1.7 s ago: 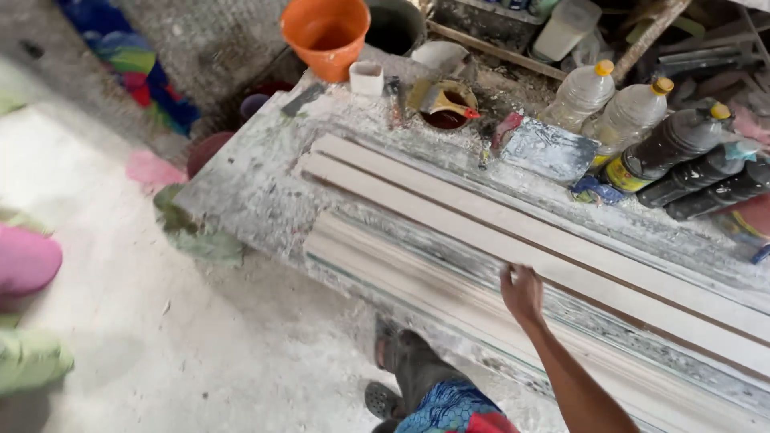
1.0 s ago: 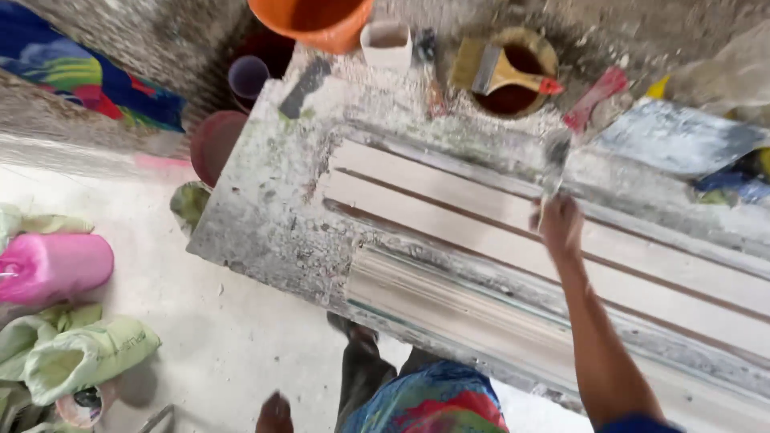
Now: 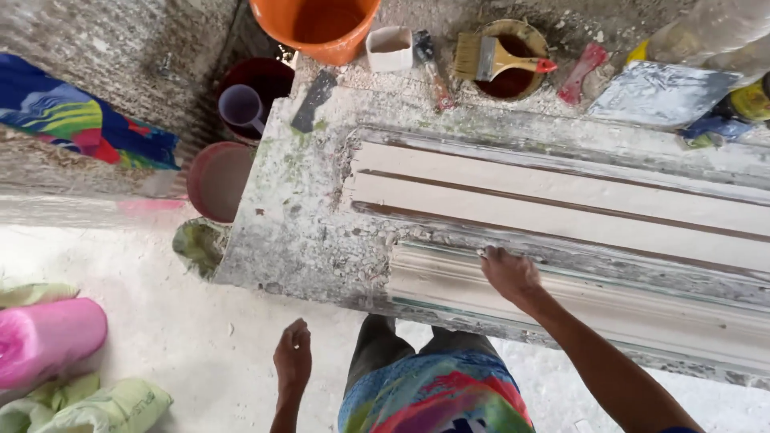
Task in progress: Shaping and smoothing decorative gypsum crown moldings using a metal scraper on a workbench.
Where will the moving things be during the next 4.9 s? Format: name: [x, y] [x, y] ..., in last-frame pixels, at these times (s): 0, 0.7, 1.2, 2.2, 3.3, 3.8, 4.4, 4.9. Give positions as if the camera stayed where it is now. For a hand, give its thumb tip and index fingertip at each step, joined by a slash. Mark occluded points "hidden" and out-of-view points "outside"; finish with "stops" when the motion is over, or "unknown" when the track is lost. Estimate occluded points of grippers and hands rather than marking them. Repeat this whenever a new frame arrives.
small metal scraper with yellow-black handle: [486, 254] [527, 260] [457, 250] [544, 258] outside outside outside outside
left hand: [304, 335]/[301, 326] [315, 357]/[313, 349] [327, 316]/[324, 307] [376, 260]/[375, 252] [652, 246]/[653, 206] [667, 251]/[651, 206] unknown
right hand: [482, 256]/[491, 254] [541, 270]/[528, 251] [478, 257]/[463, 241] [531, 264]/[529, 257] outside outside outside outside

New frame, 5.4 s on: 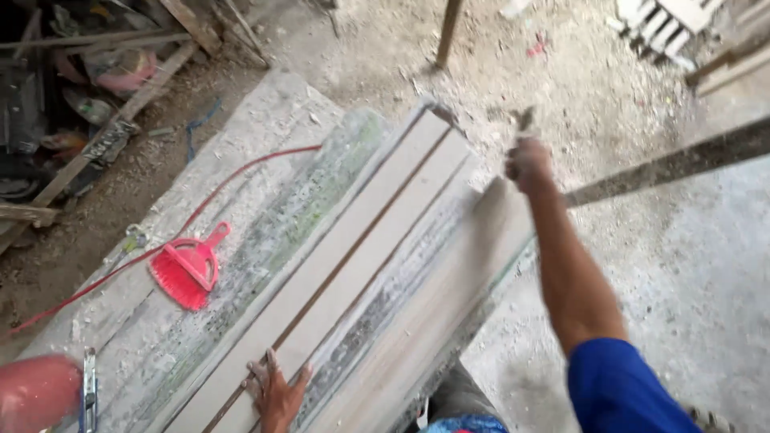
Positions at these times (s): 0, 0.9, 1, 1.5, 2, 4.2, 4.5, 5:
small metal scraper with yellow-black handle: [522, 132] [354, 183] [433, 98] [364, 162] [198, 359] outside outside outside
left hand: [309, 368]/[268, 352] [274, 375]/[224, 385] [280, 375]/[229, 387] [283, 371]/[227, 384] [279, 379]/[234, 382] outside outside outside
right hand: [519, 141]/[516, 139] [368, 181]/[369, 179] [443, 99]/[438, 99] [368, 170]/[369, 168] [196, 359]/[204, 358] outside outside outside

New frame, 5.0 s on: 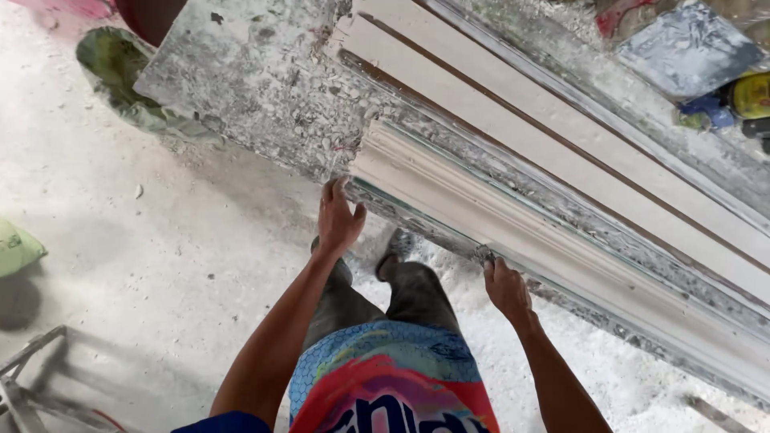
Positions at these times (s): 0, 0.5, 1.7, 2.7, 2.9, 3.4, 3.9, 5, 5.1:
small metal scraper with yellow-black handle: [487, 257] [506, 267] [449, 234] [480, 273] [421, 239] [368, 209] [403, 219] [340, 189] [343, 204]
left hand: [362, 207]/[347, 176] [361, 210]/[346, 175] [355, 209]/[346, 178] [343, 200]/[341, 174] [342, 200]/[341, 174] [345, 190]/[347, 173] [347, 179]/[349, 176] [319, 191]/[322, 178] [306, 210]/[299, 189]
right hand: [488, 265]/[493, 271] [504, 272]/[512, 276] [446, 241]/[449, 245] [482, 288]/[480, 266] [428, 252]/[419, 231] [371, 228]/[367, 205] [395, 226]/[405, 234] [329, 191]/[343, 201] [334, 216]/[354, 217]

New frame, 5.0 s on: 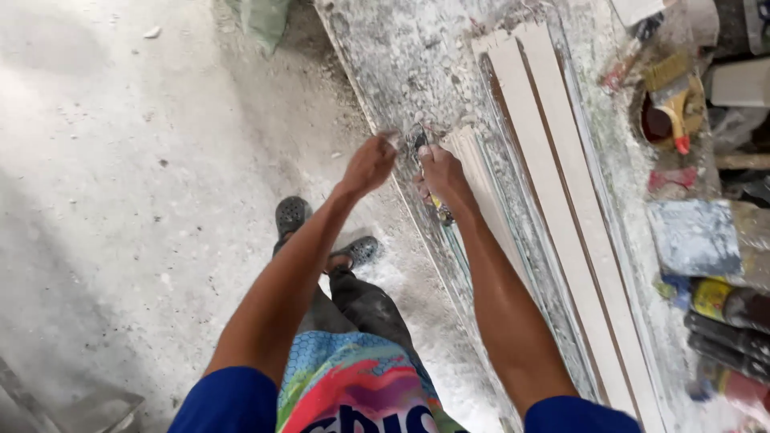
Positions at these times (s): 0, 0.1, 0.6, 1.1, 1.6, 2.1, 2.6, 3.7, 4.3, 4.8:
small metal scraper with yellow-black handle: [426, 159] [430, 173] [403, 157] [401, 152] [448, 290] [465, 261] [475, 300] [512, 368] [516, 399] outside
left hand: [399, 148]/[401, 140] [374, 156]/[376, 135] [251, 257]/[245, 245] [234, 195]/[228, 184] [409, 159]/[417, 140] [417, 186]/[470, 180] [423, 190]/[472, 178] [492, 303]/[523, 301] [483, 290]/[512, 288] [494, 299]/[521, 297]
right hand: [418, 153]/[417, 171] [420, 177]/[424, 190] [394, 166]/[401, 146] [396, 169]/[403, 149] [444, 292]/[446, 285] [474, 249]/[469, 257] [492, 291]/[479, 289] [525, 370]/[509, 365] [521, 401]/[514, 400] outside

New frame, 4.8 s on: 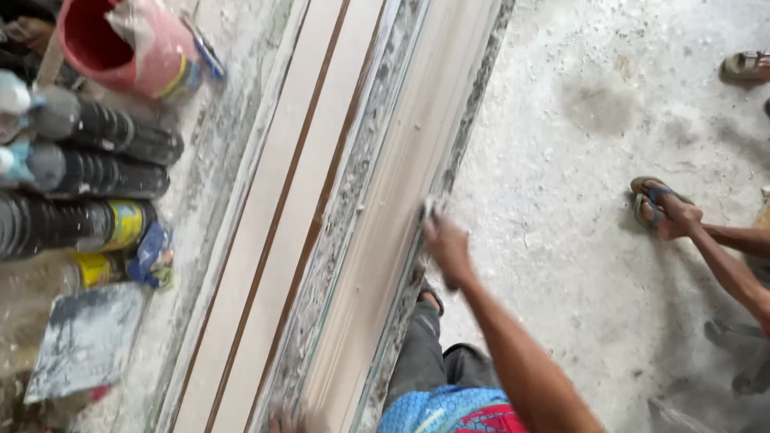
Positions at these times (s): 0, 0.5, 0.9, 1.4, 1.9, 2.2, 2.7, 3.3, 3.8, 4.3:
small metal scraper with yellow-black handle: [432, 214] [444, 198] [487, 57] outside outside outside outside outside outside outside
right hand: [426, 214]/[429, 211] [435, 199]/[443, 188] [477, 61]/[479, 59] outside outside outside outside outside outside outside

